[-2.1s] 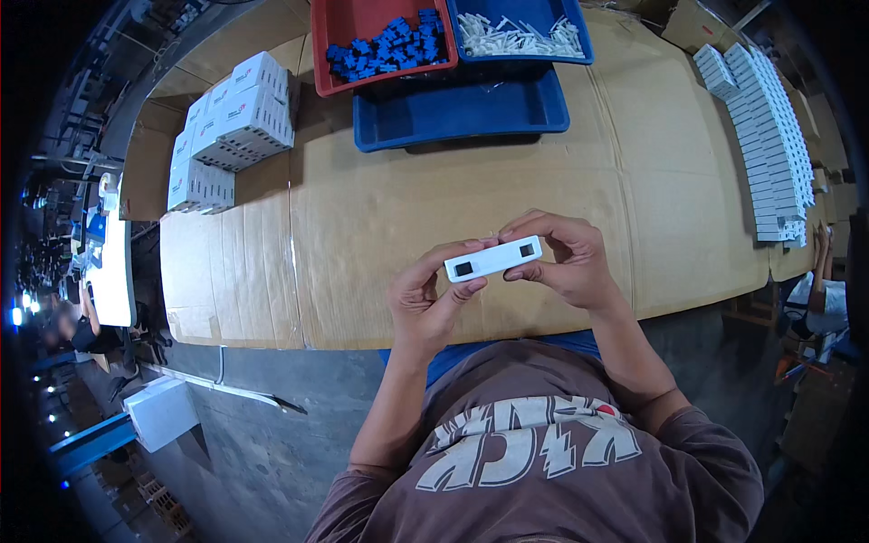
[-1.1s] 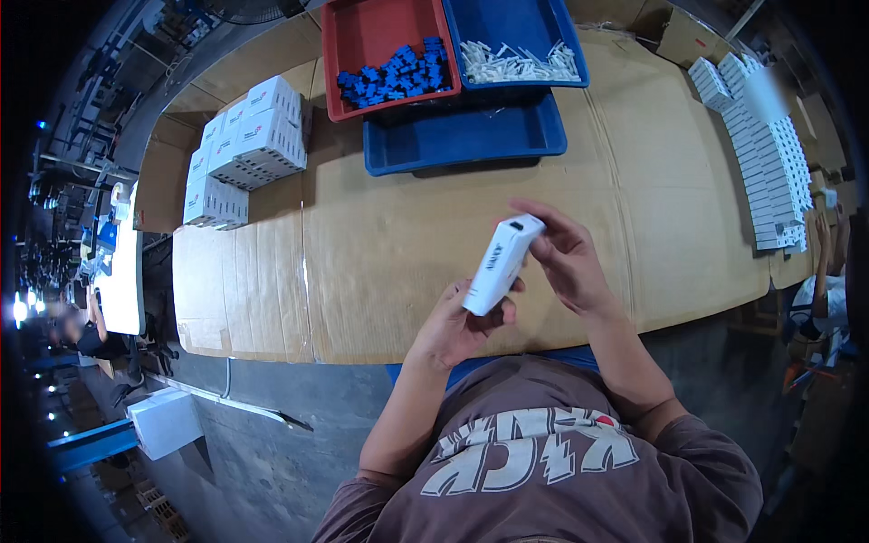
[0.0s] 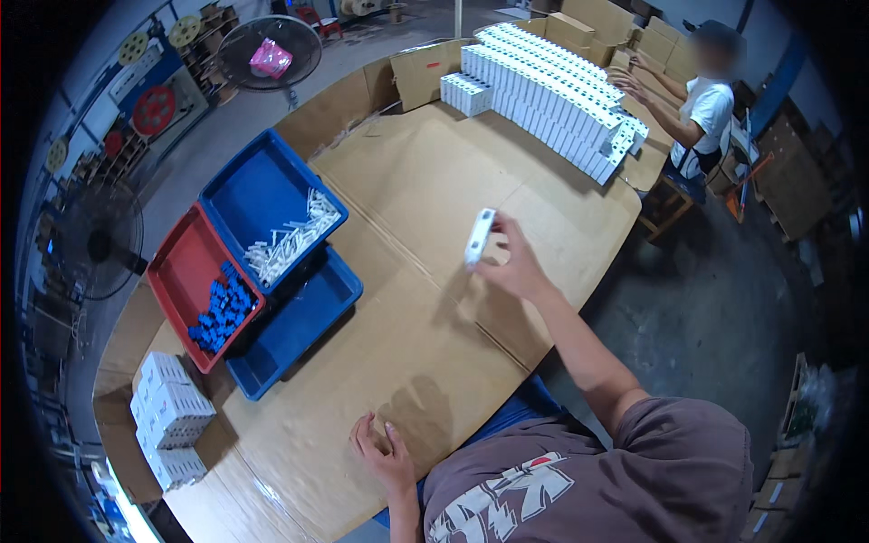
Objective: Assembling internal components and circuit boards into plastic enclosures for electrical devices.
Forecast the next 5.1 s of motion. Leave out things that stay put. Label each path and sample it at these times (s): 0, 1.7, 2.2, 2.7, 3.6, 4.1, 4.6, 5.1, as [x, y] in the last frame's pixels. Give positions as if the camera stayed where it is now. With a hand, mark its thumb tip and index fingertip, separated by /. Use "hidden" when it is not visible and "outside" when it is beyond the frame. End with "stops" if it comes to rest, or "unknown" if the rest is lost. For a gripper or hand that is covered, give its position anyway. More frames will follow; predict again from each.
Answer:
white plastic enclosure: [168, 405] [168, 405] [168, 405] [168, 405] [168, 403] [172, 395] [277, 441] [323, 437]
left hand: [388, 426]/[370, 416] [389, 422]/[375, 413] [365, 437]/[348, 430] [306, 487]/[291, 489] [308, 484]/[295, 485] [308, 485]/[295, 486] [292, 460]/[281, 448] [327, 450]/[321, 442]
right hand: [475, 268]/[493, 214] [635, 103]/[628, 99] [422, 278]/[412, 266] [160, 361]/[174, 358] [170, 393]/[185, 385] [173, 380]/[184, 378] [293, 427]/[288, 414] [344, 432]/[333, 413]

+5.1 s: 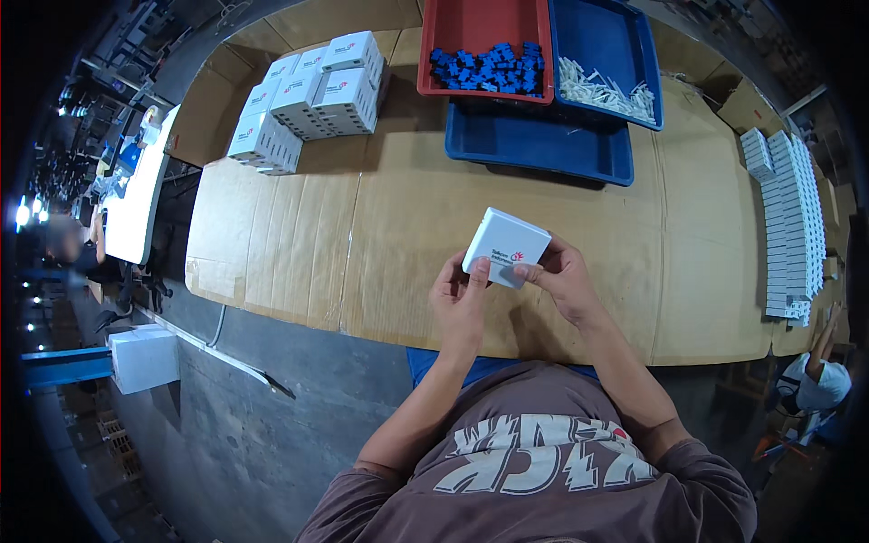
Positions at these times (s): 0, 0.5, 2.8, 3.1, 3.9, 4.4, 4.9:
white plastic enclosure: [506, 248] [512, 264] [538, 279] [544, 267] [528, 294] [548, 311] [549, 342]
left hand: [486, 261]/[476, 248] [504, 280]/[489, 259] [517, 273]/[540, 262] [546, 299]/[524, 250] [510, 271]/[523, 254] [530, 285]/[555, 288] [531, 312]/[553, 303]
right hand: [520, 263]/[520, 238] [521, 283]/[525, 267] [541, 319]/[534, 251] [572, 297]/[544, 243] [523, 335]/[534, 262] [532, 349]/[551, 279] [537, 372]/[552, 308]

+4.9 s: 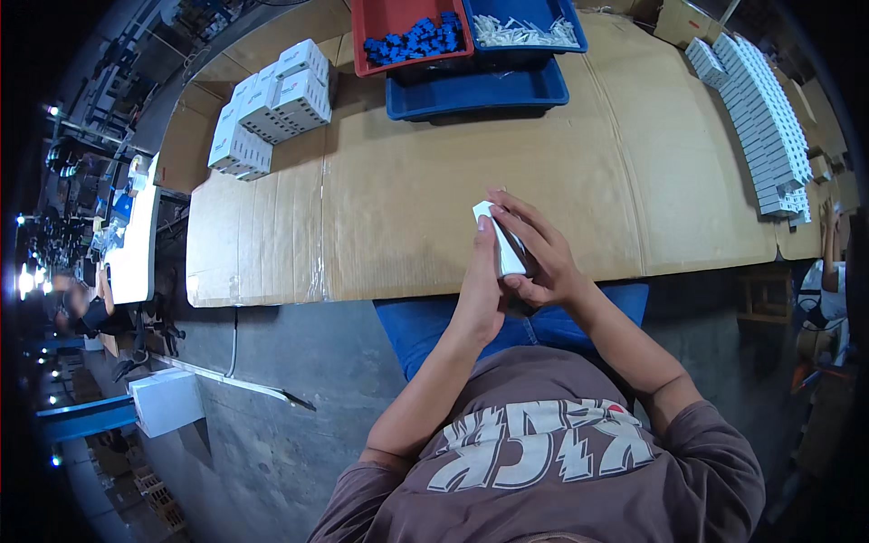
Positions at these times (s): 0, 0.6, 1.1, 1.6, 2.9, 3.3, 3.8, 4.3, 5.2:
white plastic enclosure: [502, 240] [512, 244] [503, 235] [493, 228] [512, 234] [501, 238] [506, 249] [505, 253] [483, 235]
left hand: [480, 218]/[512, 218] [492, 227]/[517, 223] [484, 221]/[506, 223] [476, 210]/[492, 203] [534, 277]/[501, 206] [470, 223]/[500, 208] [475, 225]/[509, 219] [477, 230]/[506, 224] [467, 229]/[473, 206]
right hand: [503, 279]/[497, 207] [521, 277]/[511, 217] [518, 260]/[501, 208] [522, 228]/[505, 191] [538, 242]/[506, 199] [510, 287]/[497, 208] [512, 283]/[500, 217] [523, 280]/[498, 223] [495, 272]/[490, 222]

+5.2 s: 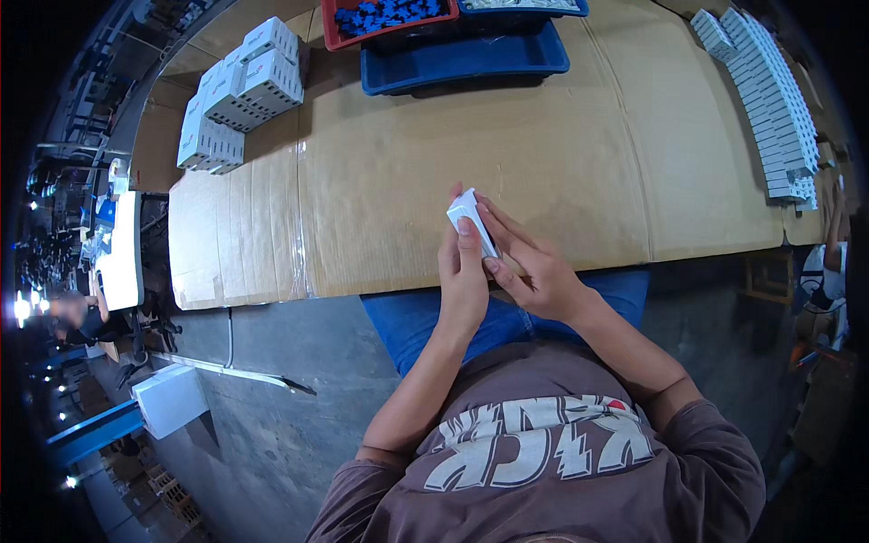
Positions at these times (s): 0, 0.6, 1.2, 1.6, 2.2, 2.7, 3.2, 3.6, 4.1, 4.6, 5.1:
white plastic enclosure: [474, 225] [476, 232] [481, 242] [480, 228] [478, 236] [476, 237] [485, 240] [480, 240] [477, 240] [481, 250] [462, 227]
left hand: [455, 220]/[462, 190] [468, 245]/[466, 205] [466, 245]/[471, 201] [459, 218]/[470, 192] [474, 253]/[468, 208] [483, 258]/[451, 194] [525, 294]/[460, 198] [527, 315]/[460, 196] [497, 279]/[463, 200] [477, 273]/[470, 207] [435, 252]/[439, 187]
right hand: [489, 267]/[482, 210] [504, 267]/[487, 219] [508, 271]/[492, 219] [488, 273]/[487, 205] [502, 273]/[490, 224] [506, 259]/[489, 212] [483, 258]/[473, 214] [486, 254]/[481, 208] [484, 263]/[477, 217] [498, 256]/[481, 222] [489, 271]/[483, 202]

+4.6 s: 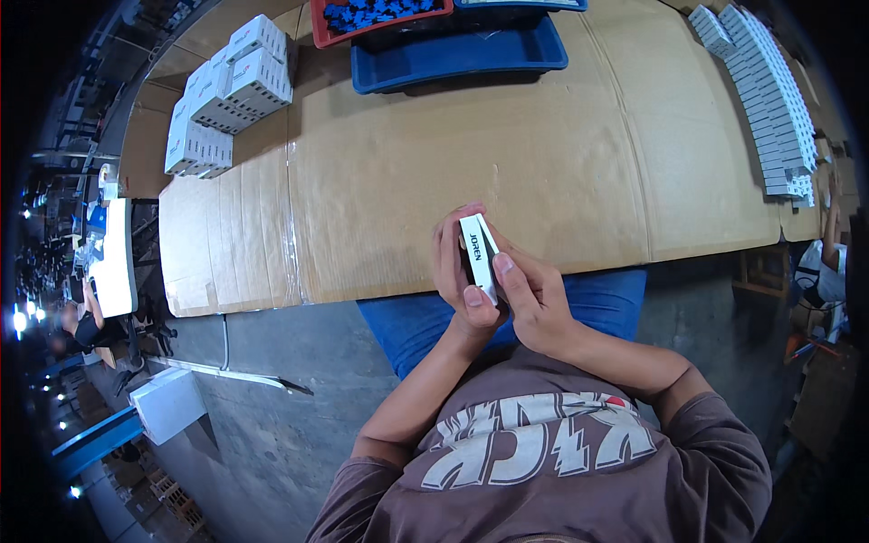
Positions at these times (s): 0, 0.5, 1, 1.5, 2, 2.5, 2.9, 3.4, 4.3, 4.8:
white plastic enclosure: [481, 257] [461, 233] [496, 260] [502, 210] [469, 213] [470, 216] [457, 218] [481, 217] [466, 224] [456, 228]
left hand: [479, 282]/[469, 211] [434, 260]/[436, 190] [451, 227]/[500, 212] [520, 237]/[469, 179] [449, 209]/[478, 198] [452, 208]/[490, 220] [446, 216]/[463, 201] [497, 244]/[439, 180] [445, 235]/[451, 187] [431, 232]/[441, 183]
right hand: [499, 263]/[480, 227] [489, 278]/[482, 206] [495, 311]/[478, 226] [558, 210]/[501, 176] [498, 246]/[485, 205] [499, 240]/[490, 210] [492, 242]/[475, 217] [493, 230]/[480, 205] [491, 263]/[481, 219] [491, 248]/[477, 211]

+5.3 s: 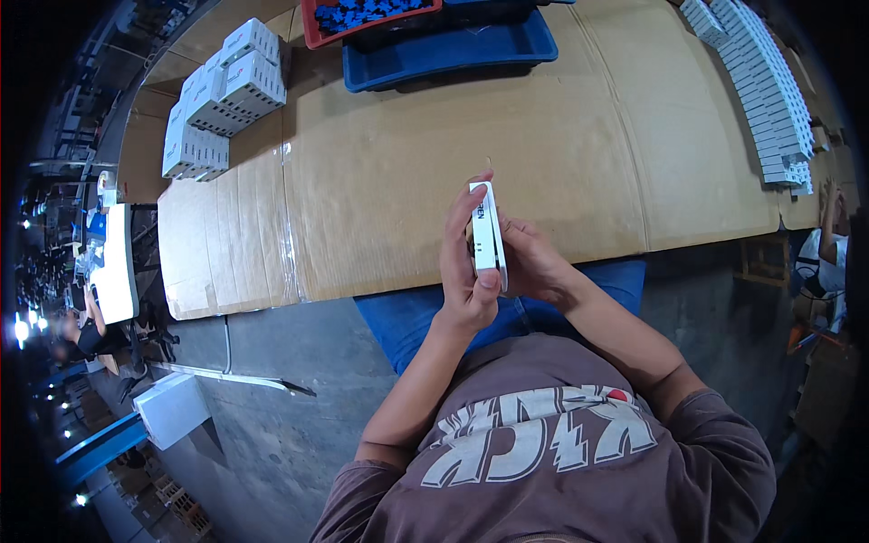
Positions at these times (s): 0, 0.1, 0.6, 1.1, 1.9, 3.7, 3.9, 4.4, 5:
white plastic enclosure: [486, 236] [485, 233] [475, 229] [473, 236] [448, 211] [458, 208] stops
left hand: [488, 272]/[472, 185] [488, 271]/[467, 184] [495, 257]/[454, 184] [467, 268]/[458, 197] [433, 224]/[427, 179] [444, 204]/[471, 198] [447, 207]/[479, 217] [454, 219]/[427, 175] [434, 204]/[441, 174]
right hand: [498, 208]/[470, 228] [499, 202]/[475, 222] [477, 234]/[475, 196] [485, 242]/[470, 205] [483, 256]/[476, 195] [485, 240]/[473, 201] [485, 240]/[479, 205] [502, 215]/[480, 188] [471, 249]/[471, 198]

